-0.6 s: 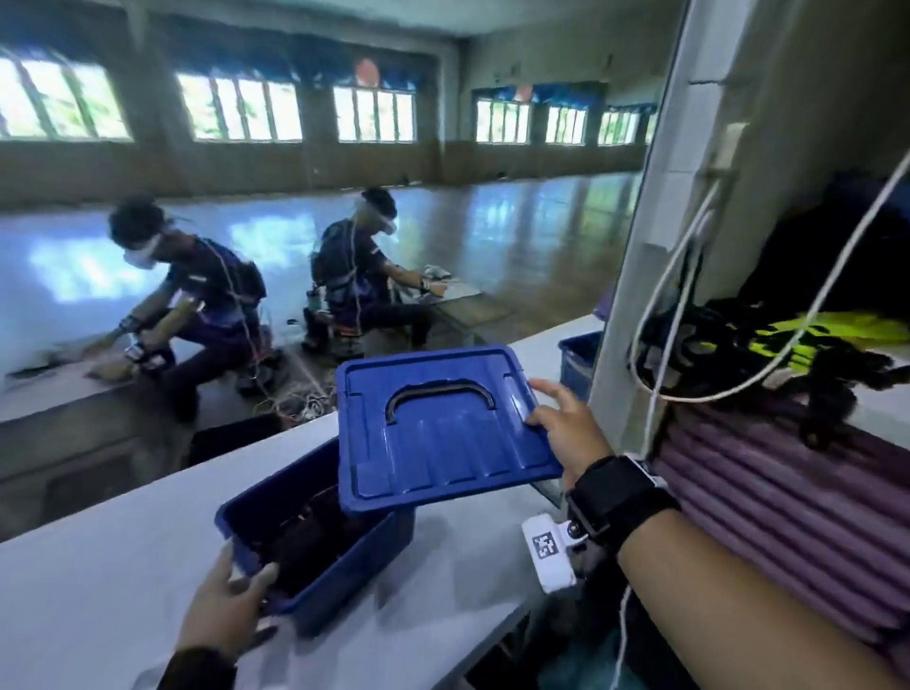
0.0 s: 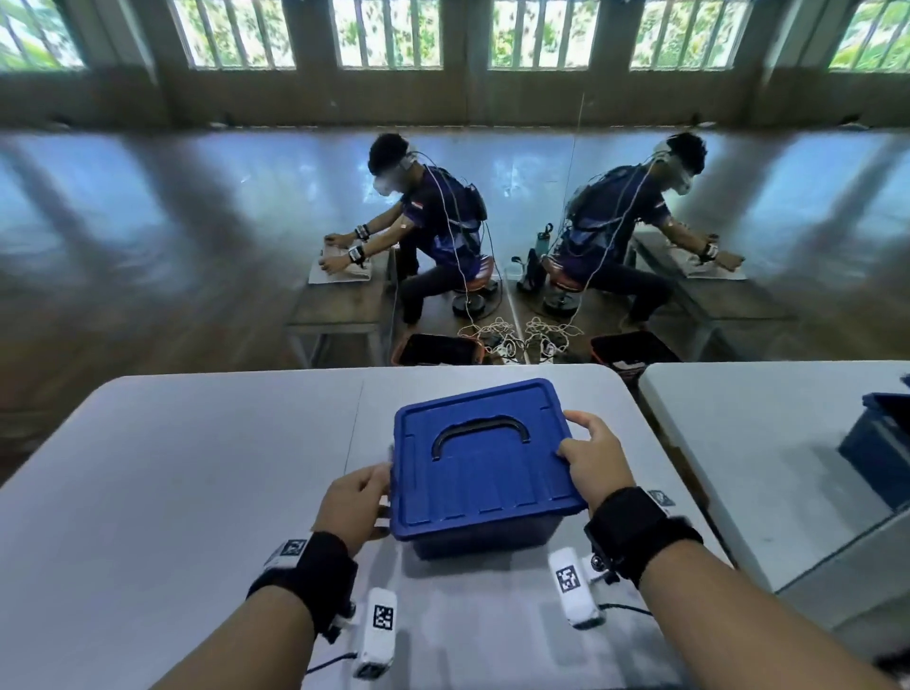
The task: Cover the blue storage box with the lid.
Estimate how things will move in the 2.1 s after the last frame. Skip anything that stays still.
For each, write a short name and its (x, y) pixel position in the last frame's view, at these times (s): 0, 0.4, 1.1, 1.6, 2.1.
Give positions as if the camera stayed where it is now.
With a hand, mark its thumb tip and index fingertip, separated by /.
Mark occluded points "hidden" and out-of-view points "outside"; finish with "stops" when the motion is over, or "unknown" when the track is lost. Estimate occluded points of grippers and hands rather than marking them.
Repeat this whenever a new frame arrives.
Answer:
left hand: (388, 467)/(406, 476) (408, 474)/(396, 469) (406, 476)/(380, 458) (398, 475)/(398, 469) (412, 478)/(403, 466)
right hand: (565, 449)/(561, 418) (567, 448)/(568, 418) (568, 464)/(572, 434) (567, 458)/(568, 444) (561, 459)/(560, 449)

